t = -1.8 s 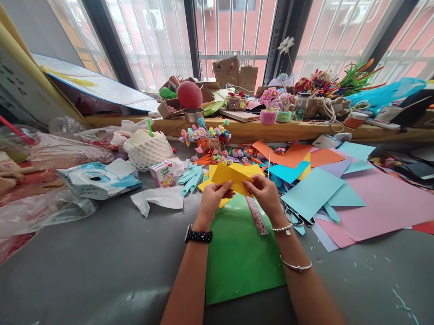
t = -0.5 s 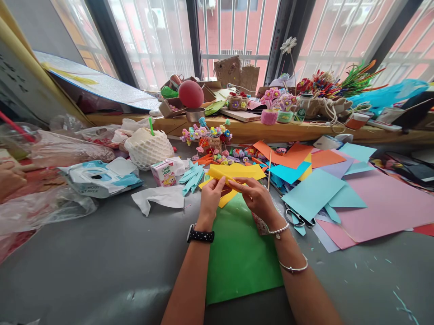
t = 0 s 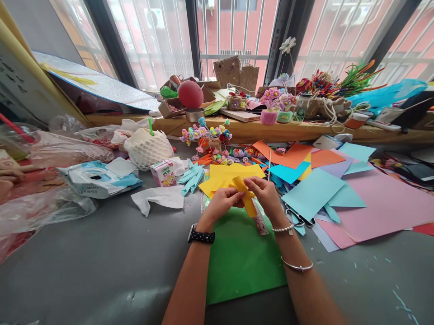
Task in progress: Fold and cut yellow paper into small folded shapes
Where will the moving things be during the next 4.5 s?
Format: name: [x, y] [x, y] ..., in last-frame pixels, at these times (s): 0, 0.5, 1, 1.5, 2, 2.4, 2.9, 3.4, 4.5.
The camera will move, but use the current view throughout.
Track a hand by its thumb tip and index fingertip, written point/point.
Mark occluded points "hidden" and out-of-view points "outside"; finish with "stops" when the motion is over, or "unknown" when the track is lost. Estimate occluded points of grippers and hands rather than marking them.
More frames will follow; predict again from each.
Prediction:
small yellow paper rectangle: [245, 196] [247, 197] [246, 196] [246, 195] [243, 192] [240, 189] [238, 187] [235, 184] [236, 181]
left hand: [248, 194]/[248, 198] [249, 197]/[249, 200] [249, 196]/[248, 200] [247, 194]/[245, 197] [245, 191]/[243, 192] [241, 188]/[239, 192] [239, 186]/[237, 188] [234, 182]/[232, 184] [238, 186]/[235, 187]
right hand: [246, 181]/[242, 184] [244, 183]/[242, 186] [245, 182]/[243, 185] [246, 180]/[245, 185] [244, 182]/[243, 186] [243, 184]/[242, 188] [241, 185]/[241, 190] [238, 188]/[239, 194] [242, 185]/[241, 190]

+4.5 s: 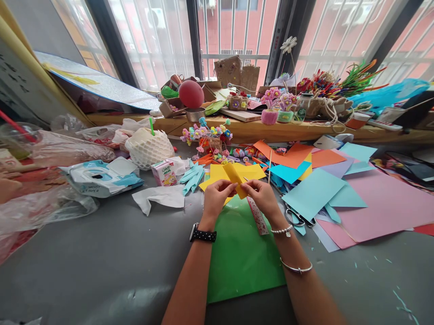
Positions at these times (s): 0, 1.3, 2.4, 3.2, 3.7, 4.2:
left hand: [239, 185]/[236, 187] [237, 185]/[240, 180] [237, 186]/[238, 187] [232, 184]/[232, 185] [234, 183]/[234, 176] [234, 183]/[234, 185]
right hand: [242, 185]/[242, 190] [244, 185]/[242, 186] [244, 185]/[242, 184] [259, 176]/[256, 177] [248, 183]/[246, 183] [253, 178]/[252, 178]

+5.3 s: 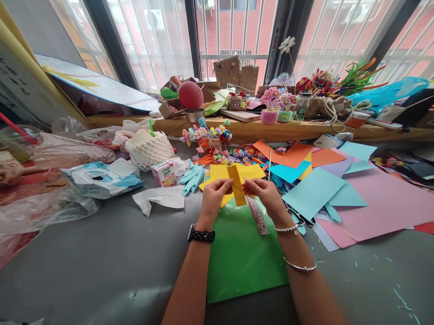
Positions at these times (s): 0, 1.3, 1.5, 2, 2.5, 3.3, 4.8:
small yellow paper rectangle: [237, 185] [244, 199] [246, 200] [245, 200] [245, 197] [233, 184] [239, 184]
left hand: [233, 181]/[234, 183] [242, 189]/[240, 191] [243, 190]/[242, 192] [240, 187]/[237, 189] [237, 184]/[235, 185] [220, 176]/[218, 177] [236, 183]/[235, 187]
right hand: [246, 182]/[242, 187] [243, 184]/[242, 187] [244, 183]/[243, 186] [244, 183]/[243, 185] [241, 186]/[240, 189] [250, 184]/[249, 187] [243, 184]/[242, 176]

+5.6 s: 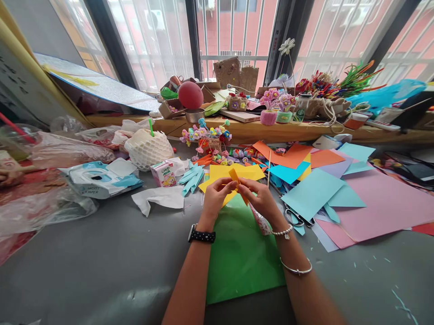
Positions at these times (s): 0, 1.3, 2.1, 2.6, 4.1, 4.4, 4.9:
small yellow paper rectangle: [237, 183] [240, 199] [237, 197] [241, 202] [239, 205] stops
left hand: [236, 183]/[235, 182] [236, 184]/[233, 193] [235, 184]/[235, 188] [243, 189]/[238, 199] [243, 191]/[233, 199] [240, 188]/[239, 192] [242, 190]/[238, 198]
right hand: [240, 187]/[234, 181] [245, 185]/[239, 178] [243, 185]/[235, 178] [244, 184]/[243, 185] [243, 182]/[249, 193] [245, 182]/[246, 191] [245, 185]/[244, 189]

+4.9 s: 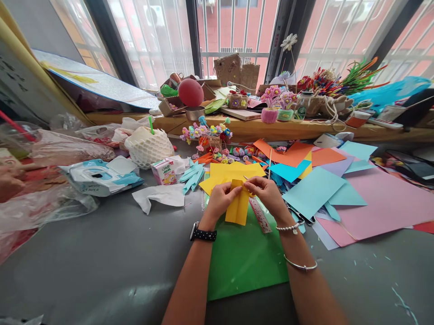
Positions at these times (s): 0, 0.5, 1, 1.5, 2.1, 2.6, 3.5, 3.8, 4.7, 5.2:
small yellow paper rectangle: [238, 202] [236, 201] [235, 196] [235, 197] [240, 205] [238, 205] [241, 194] [238, 168] [231, 169] [238, 171]
left hand: [243, 188]/[238, 196] [241, 187]/[237, 194] [236, 182]/[235, 187] [238, 183]/[232, 191] [246, 190]/[235, 199] [245, 189]/[233, 200] [242, 186]/[238, 183] [239, 181]/[232, 175] [237, 181]/[237, 182] [237, 182]/[235, 183]
right hand: [245, 183]/[244, 187] [243, 183]/[243, 186] [245, 182]/[244, 187] [244, 186]/[242, 188] [247, 184]/[244, 187] [246, 185]/[244, 188] [252, 178]/[252, 183] [254, 174]/[255, 178] [251, 179]/[246, 173] [244, 189]/[240, 187]

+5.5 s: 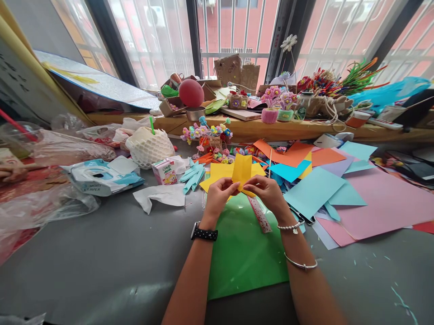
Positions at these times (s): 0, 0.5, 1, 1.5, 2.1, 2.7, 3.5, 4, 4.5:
left hand: [240, 184]/[237, 183] [238, 182]/[235, 182] [239, 183]/[234, 181] [239, 184]/[234, 181] [242, 186]/[234, 178] [244, 188]/[237, 178] [244, 188]/[236, 178] [246, 188]/[237, 179] [241, 187]/[231, 175]
right hand: [244, 187]/[244, 188] [249, 187]/[241, 183] [245, 189]/[242, 187] [245, 188]/[243, 189] [245, 183]/[245, 183] [244, 183]/[249, 173] [243, 182]/[243, 186] [243, 181]/[245, 187] [242, 183]/[244, 191]

